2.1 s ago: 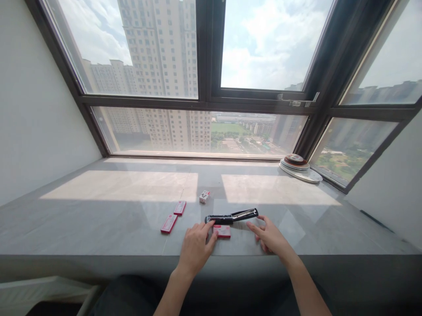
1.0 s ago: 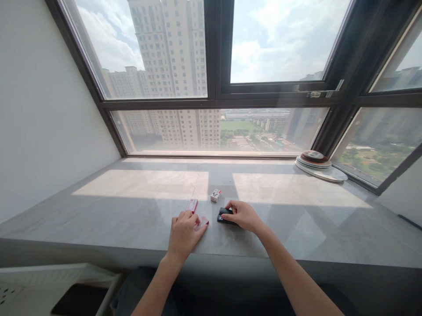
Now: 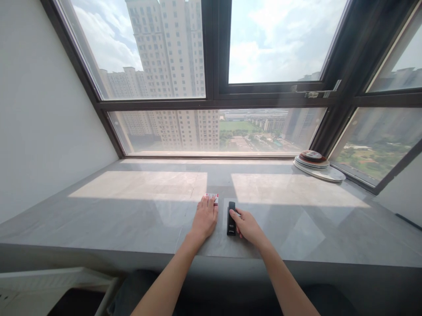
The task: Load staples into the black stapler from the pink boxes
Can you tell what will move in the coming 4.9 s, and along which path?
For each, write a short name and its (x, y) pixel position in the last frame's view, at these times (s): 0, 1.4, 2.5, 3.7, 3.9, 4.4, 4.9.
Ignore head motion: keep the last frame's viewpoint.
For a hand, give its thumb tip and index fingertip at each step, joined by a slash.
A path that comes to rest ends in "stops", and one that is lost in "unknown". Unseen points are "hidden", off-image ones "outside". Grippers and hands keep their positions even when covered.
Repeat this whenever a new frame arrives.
black stapler: (231, 219) (178, 211) stops
small white printed box: (213, 198) (173, 204) stops
left hand: (217, 208)/(218, 198) (195, 216)/(199, 205) (218, 224)/(216, 210) stops
right hand: (231, 211)/(227, 215) (234, 216)/(234, 204) (235, 225)/(238, 210) (237, 225)/(239, 210) unknown

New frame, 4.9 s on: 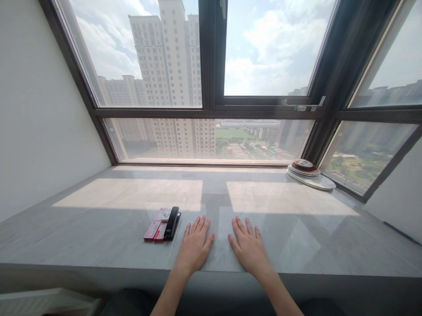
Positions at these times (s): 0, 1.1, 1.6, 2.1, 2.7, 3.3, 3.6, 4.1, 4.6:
black stapler: (172, 223) (172, 223) (172, 223) (172, 223) (210, 224) (231, 221) stops
pink staple box: (161, 231) (161, 231) (161, 231) (161, 231) (161, 231) (161, 231) (162, 230) (216, 243) (228, 243)
left hand: (212, 235)/(212, 220) (212, 235)/(212, 220) (212, 236)/(211, 220) (205, 255)/(211, 239) (205, 256)/(209, 251) (217, 244)/(217, 226) (183, 236)/(175, 223) (217, 248)/(217, 238) (216, 248)/(216, 236)

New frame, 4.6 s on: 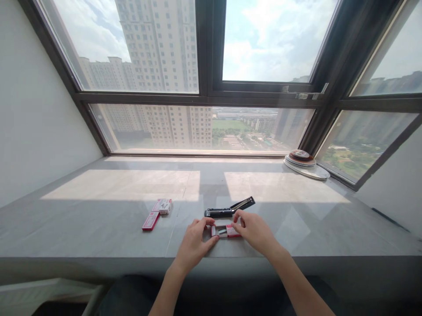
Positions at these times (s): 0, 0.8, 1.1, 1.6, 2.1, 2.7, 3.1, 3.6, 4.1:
black stapler: (229, 211) (229, 211) (229, 211) (230, 210) (229, 213) (233, 217) (221, 216) (231, 213) (229, 224)
pink staple box: (228, 231) (228, 230) (228, 231) (230, 233) (230, 233) (230, 233) (230, 233) (234, 238) (221, 231)
silver strip of staples: (222, 231) (233, 226) (234, 226) (225, 219) (213, 217) hidden hidden hidden hidden
left hand: (216, 236)/(215, 224) (215, 237)/(214, 222) (220, 228)/(219, 227) (213, 220)/(211, 214) (214, 224)/(210, 219) (215, 223)/(213, 218) (215, 225)/(213, 219) (224, 242)/(246, 239) (217, 243)/(220, 214)
right hand: (235, 223)/(236, 224) (239, 223)/(238, 225) (238, 234)/(235, 225) (225, 222)/(223, 222) (219, 213)/(220, 215) (245, 207)/(242, 207) (220, 219)/(225, 215) (228, 210)/(230, 208) (230, 219)/(224, 220)

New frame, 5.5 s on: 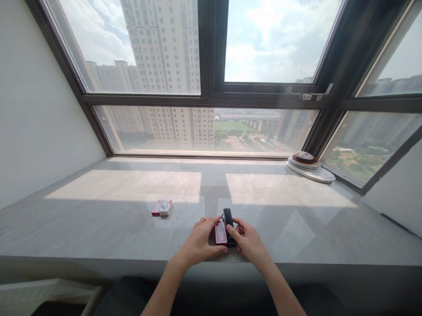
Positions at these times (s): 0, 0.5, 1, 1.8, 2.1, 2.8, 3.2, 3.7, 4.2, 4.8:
black stapler: (229, 227) (230, 227) (229, 227) (230, 227) (231, 228) (231, 229) (234, 226) (292, 216) (302, 217) (302, 217)
pink staple box: (222, 245) (222, 245) (222, 245) (224, 245) (223, 246) (223, 248) (225, 244) (288, 231) (293, 228) (293, 228)
pink staple box: (221, 233) (221, 234) (221, 234) (223, 243) (223, 244) (223, 244) (225, 241) (288, 228) (293, 224) (293, 224)
pink staple box: (156, 209) (155, 213) (209, 232) (223, 231) (222, 231) (222, 233) (225, 231) (286, 220) (295, 219) (295, 219)
small white printed box: (166, 208) (166, 208) (166, 208) (166, 208) (166, 208) (207, 214) (221, 215) (277, 207) (284, 206) (284, 206)
left hand: (227, 250)/(226, 219) (155, 220)/(156, 209) (210, 243)/(209, 222) (233, 250)/(225, 224) (234, 251)/(225, 216) (207, 209)/(208, 213) (221, 214)/(221, 214) (278, 206)/(271, 206) (266, 210)/(258, 203) (205, 228)/(210, 221)
right hand: (230, 225)/(229, 221) (231, 225)/(231, 221) (231, 225)/(230, 221) (231, 226)/(230, 223) (236, 223)/(233, 221) (224, 250)/(225, 231) (228, 248)/(228, 228) (289, 235)/(287, 225) (310, 230)/(311, 208) (231, 231)/(234, 213)

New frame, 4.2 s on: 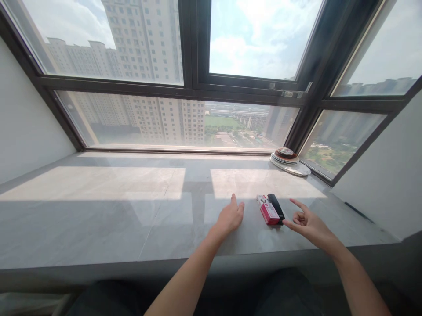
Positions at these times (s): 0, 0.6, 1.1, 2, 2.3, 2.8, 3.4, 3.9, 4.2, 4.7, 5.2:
black stapler: (276, 209) (276, 209) (276, 209) (276, 209) (276, 209) (276, 209) (276, 209) (276, 209) (276, 209) (260, 210) (245, 212)
pink staple box: (270, 219) (270, 219) (270, 219) (270, 219) (270, 219) (270, 219) (270, 219) (270, 219) (270, 219) (270, 219) (236, 222)
pink staple box: (270, 216) (270, 216) (270, 216) (270, 216) (270, 216) (270, 216) (270, 216) (270, 216) (270, 216) (270, 216) (236, 218)
pink staple box: (271, 211) (271, 211) (271, 211) (271, 211) (271, 211) (271, 211) (271, 211) (271, 211) (271, 211) (271, 211) (236, 212)
small white printed box: (262, 200) (262, 200) (262, 200) (262, 200) (262, 200) (262, 200) (262, 200) (262, 200) (262, 200) (262, 200) (233, 201)
left hand: (244, 203)/(238, 197) (182, 224)/(188, 218) (189, 226)/(191, 211) stops
right hand: (282, 220)/(285, 200) (209, 225)/(213, 208) (208, 226)/(211, 209) (219, 220)/(217, 225) (218, 220)/(221, 231) (221, 218)/(226, 230) (224, 216)/(230, 230) (223, 216)/(227, 229) (222, 218)/(222, 226) (264, 197)/(264, 194) (243, 207)/(240, 211)

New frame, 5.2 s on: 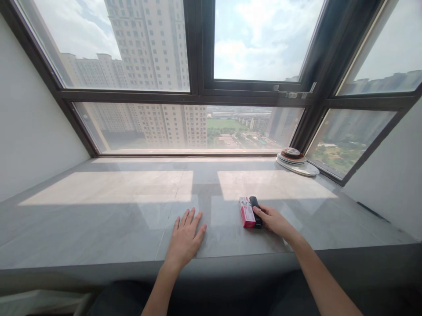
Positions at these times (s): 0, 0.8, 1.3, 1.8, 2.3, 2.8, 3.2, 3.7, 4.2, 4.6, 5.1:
black stapler: (256, 212) (234, 216) (233, 215) (230, 221) (212, 220) (221, 220) (225, 218) (225, 218) (224, 220) (227, 219) (223, 221)
pink staple box: (248, 223) (193, 223) (193, 223) (197, 220) (210, 234) (210, 234) (213, 234) (215, 234) (206, 236) (202, 236) (209, 236)
pink staple box: (248, 219) (183, 216) (169, 209) stops
pink staple box: (248, 213) (181, 212) (156, 224) stops
small white printed box: (244, 202) (199, 201) stops
silver strip of staples: hidden hidden hidden hidden hidden hidden hidden hidden hidden (198, 220) (205, 237)
left hand: (204, 226)/(202, 213) (186, 213)/(181, 209) (161, 222)/(154, 221) (200, 220)/(196, 209) (210, 242)/(213, 226) (204, 240)/(206, 227) (207, 242)/(205, 232) (202, 243)/(202, 233) (202, 243)/(202, 234) (202, 243)/(202, 233) (199, 243)/(197, 232)
right hand: (254, 208)/(251, 212) (235, 211)/(236, 208) (234, 211)/(235, 209) (231, 221)/(234, 215) (212, 221)/(207, 213) (238, 206)/(233, 205) (227, 225)/(230, 237) (221, 221)/(221, 225) (207, 218)/(207, 225) (200, 219)/(199, 221) (216, 235)/(216, 238)

